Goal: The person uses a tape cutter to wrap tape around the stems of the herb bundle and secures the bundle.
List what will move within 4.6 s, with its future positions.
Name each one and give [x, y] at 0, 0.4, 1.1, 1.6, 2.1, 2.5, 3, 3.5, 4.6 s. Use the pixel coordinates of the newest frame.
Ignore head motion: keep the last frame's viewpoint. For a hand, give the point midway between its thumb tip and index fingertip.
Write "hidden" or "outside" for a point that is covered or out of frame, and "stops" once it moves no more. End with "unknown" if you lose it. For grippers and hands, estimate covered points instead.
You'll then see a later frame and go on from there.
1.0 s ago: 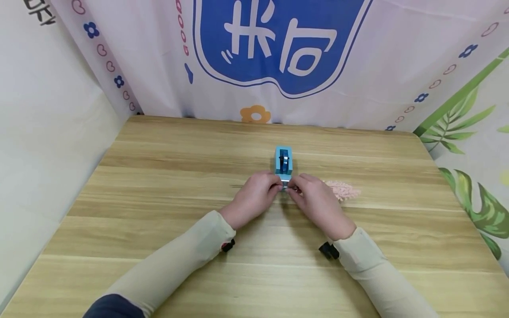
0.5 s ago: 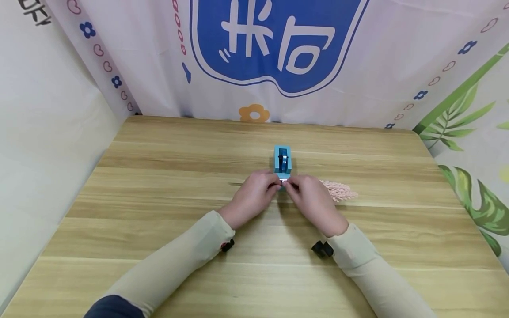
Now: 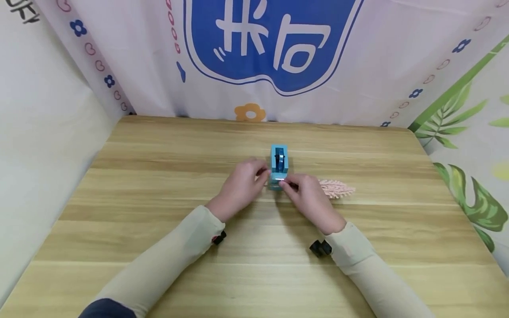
pink dried herb bundle: [331, 188] [330, 189] [331, 186] [330, 188] [337, 187] [340, 190] [340, 195] stops
left hand: [265, 174] [271, 165] [271, 166] [269, 166] [272, 189] [270, 192] [270, 193] [272, 195] [264, 199]
right hand: [273, 187] [273, 187] [275, 189] [274, 191] [276, 188] [278, 186] [274, 192] [274, 195] [281, 199]

